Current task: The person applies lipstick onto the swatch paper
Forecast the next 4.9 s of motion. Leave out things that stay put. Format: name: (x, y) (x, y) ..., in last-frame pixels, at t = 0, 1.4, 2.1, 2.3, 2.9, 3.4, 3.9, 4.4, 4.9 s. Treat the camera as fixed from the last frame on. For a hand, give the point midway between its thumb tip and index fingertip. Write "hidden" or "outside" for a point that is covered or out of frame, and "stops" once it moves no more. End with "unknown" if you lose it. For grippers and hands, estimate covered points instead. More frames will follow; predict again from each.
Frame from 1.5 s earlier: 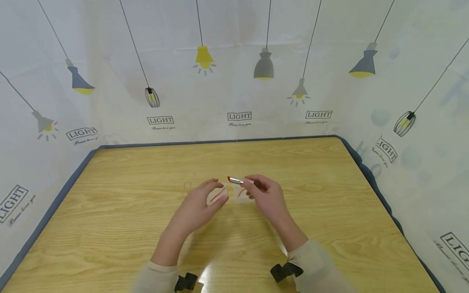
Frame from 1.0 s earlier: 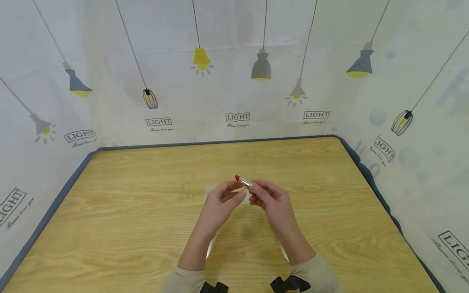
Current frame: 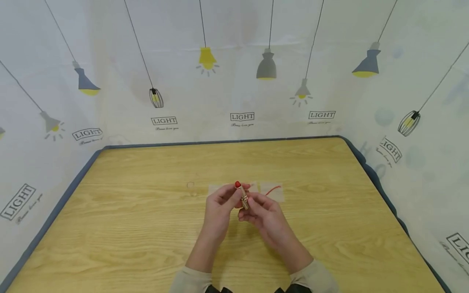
red lipstick in a metallic tube: (243, 196) (241, 197) (244, 189) (246, 185) (255, 182) (254, 185) (254, 185) stops
clear plastic lipstick cap: (191, 189) (191, 189) (191, 189) (191, 189) (191, 189) (190, 187) (190, 187) (192, 182) (218, 183)
left hand: (245, 186) (242, 189) (242, 177) (236, 175) (192, 179) (195, 185) (195, 184) (198, 177) (213, 180)
right hand: (244, 195) (242, 198) (246, 187) (248, 185) (256, 183) (255, 185) (255, 185) (259, 184) (261, 183)

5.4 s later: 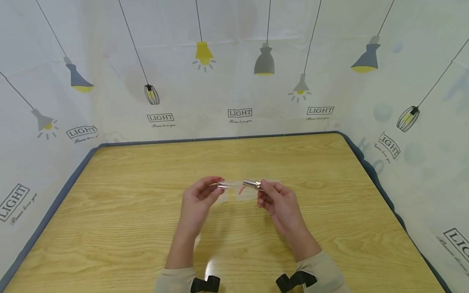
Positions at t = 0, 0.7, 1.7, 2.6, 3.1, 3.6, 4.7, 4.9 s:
red lipstick in a metallic tube: (254, 185) (253, 189) (256, 189) (272, 183) (281, 179) (291, 181) (296, 184) (296, 184)
clear plastic lipstick cap: (226, 186) (241, 190) (249, 189) (265, 180) (279, 172) (293, 174) (298, 178) (298, 178)
left hand: (223, 183) (236, 187) (242, 187) (257, 176) (277, 169) (291, 171) (297, 175) (295, 175)
right hand: (260, 183) (260, 185) (261, 185) (273, 180) (278, 180) (286, 183) (290, 186) (289, 186)

